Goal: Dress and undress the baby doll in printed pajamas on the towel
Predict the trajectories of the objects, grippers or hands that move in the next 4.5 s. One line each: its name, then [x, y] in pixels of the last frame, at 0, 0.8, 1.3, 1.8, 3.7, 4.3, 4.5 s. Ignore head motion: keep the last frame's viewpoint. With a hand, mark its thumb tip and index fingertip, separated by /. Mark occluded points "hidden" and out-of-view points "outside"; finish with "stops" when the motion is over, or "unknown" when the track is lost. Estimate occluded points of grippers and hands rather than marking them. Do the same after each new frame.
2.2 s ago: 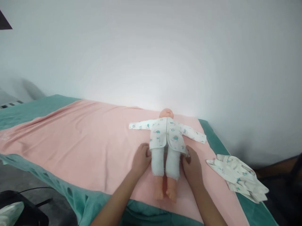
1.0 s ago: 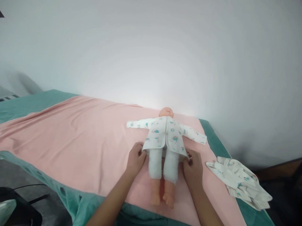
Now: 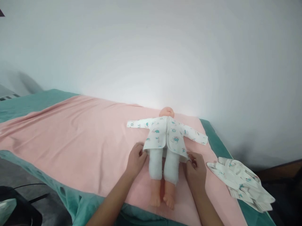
baby doll: [165, 149] [166, 147] [165, 138] [167, 136] stops
white printed pajama top: [167, 134] [157, 122] [161, 115] [166, 113] hidden hidden hidden
white printed pajama pants: [241, 180] [241, 180] [241, 180] [241, 180] [231, 178] [204, 149] [176, 140]
left hand: [144, 152]/[146, 152] [151, 123]/[156, 124] [154, 118]/[159, 119] [155, 125]/[151, 119] [139, 136]/[137, 137] [143, 143]/[142, 152] [146, 153]/[148, 153]
right hand: [190, 162]/[188, 154] [183, 130]/[181, 131] [185, 126]/[183, 127] [187, 130]/[191, 129] [235, 173]/[234, 167] [219, 139]/[223, 145] [186, 129]/[186, 132]

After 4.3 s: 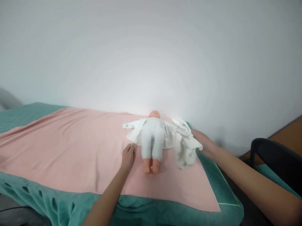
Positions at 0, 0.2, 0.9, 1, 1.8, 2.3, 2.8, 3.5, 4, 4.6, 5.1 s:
white printed pajama pants: [184, 144] [160, 139] [150, 140] [153, 138] [149, 134] [183, 156] [166, 143] [152, 153] [152, 150] [146, 160] [151, 177]
left hand: [134, 143]/[133, 151] [136, 149]/[138, 151] [151, 118]/[152, 119] [157, 113]/[157, 114] [139, 86]/[131, 78] [182, 126]/[182, 124] [165, 117]/[161, 118] [156, 119]/[159, 121] [156, 129]/[159, 126] [150, 148]/[150, 147] unknown
right hand: [186, 131]/[188, 135] [164, 126]/[164, 128] [162, 137]/[162, 132] [161, 139]/[161, 132] [174, 116]/[177, 124] [188, 108]/[193, 107] [186, 116]/[187, 121] [158, 142]/[152, 139] [156, 129]/[151, 132] [152, 150]/[150, 145] [158, 169]/[155, 161]

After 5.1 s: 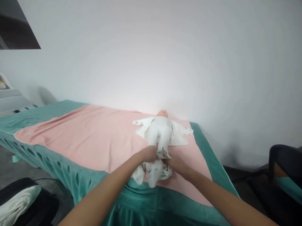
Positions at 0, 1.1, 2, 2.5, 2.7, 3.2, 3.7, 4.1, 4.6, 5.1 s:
white printed pajama pants: [155, 167] [159, 148] [155, 146] [157, 144] [156, 145] [156, 145] [156, 142] [158, 143] [157, 144] [159, 150]
right hand: [161, 159]/[159, 154] [172, 135]/[169, 132] [156, 129]/[157, 131] [161, 123]/[161, 125] [158, 124]/[160, 126] [157, 130]/[155, 131] [155, 132]/[154, 131] [158, 128]/[156, 128] [155, 136]/[155, 135] [155, 143]/[157, 142]

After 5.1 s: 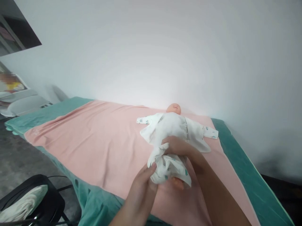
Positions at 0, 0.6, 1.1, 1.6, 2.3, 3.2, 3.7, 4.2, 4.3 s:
white printed pajama pants: [168, 167] [165, 174] [165, 169] [165, 159] [167, 158] [165, 151] stops
left hand: [156, 161]/[163, 154] [150, 179]/[151, 175] [153, 166]/[155, 165] [156, 143]/[153, 140] [157, 126]/[159, 131] [160, 128]/[162, 128] [158, 131]/[162, 127] [157, 129]/[160, 125] [156, 127]/[159, 125]
right hand: [162, 153]/[166, 151] [164, 156]/[171, 154] [164, 154]/[168, 155] [170, 148]/[169, 149] [172, 139]/[172, 138] [171, 133]/[171, 137] [168, 133]/[171, 138] [173, 129]/[174, 134] [178, 126]/[176, 127]

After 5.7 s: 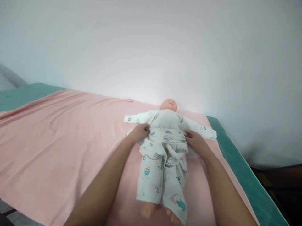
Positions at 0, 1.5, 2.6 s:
left hand: [148, 132]/[146, 132] [164, 135]/[166, 130] [156, 122]/[155, 124]
right hand: [183, 137]/[180, 134] [172, 135]/[174, 132] [182, 118]/[184, 122]

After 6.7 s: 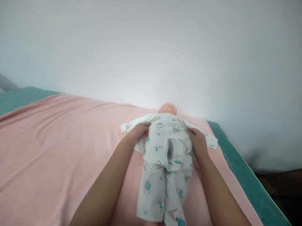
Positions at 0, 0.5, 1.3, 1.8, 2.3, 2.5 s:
white printed pajama pants: [168, 169] [167, 168] [166, 159] stops
left hand: [154, 129]/[155, 128] [160, 121]/[159, 123] [159, 114]/[159, 114] [156, 115]/[155, 116] [158, 114]/[157, 116] [159, 114]/[157, 115]
right hand: [186, 130]/[183, 129] [177, 124]/[177, 123] [174, 116]/[178, 119] [174, 118]/[176, 120] [174, 118]/[176, 122] [175, 118]/[179, 122]

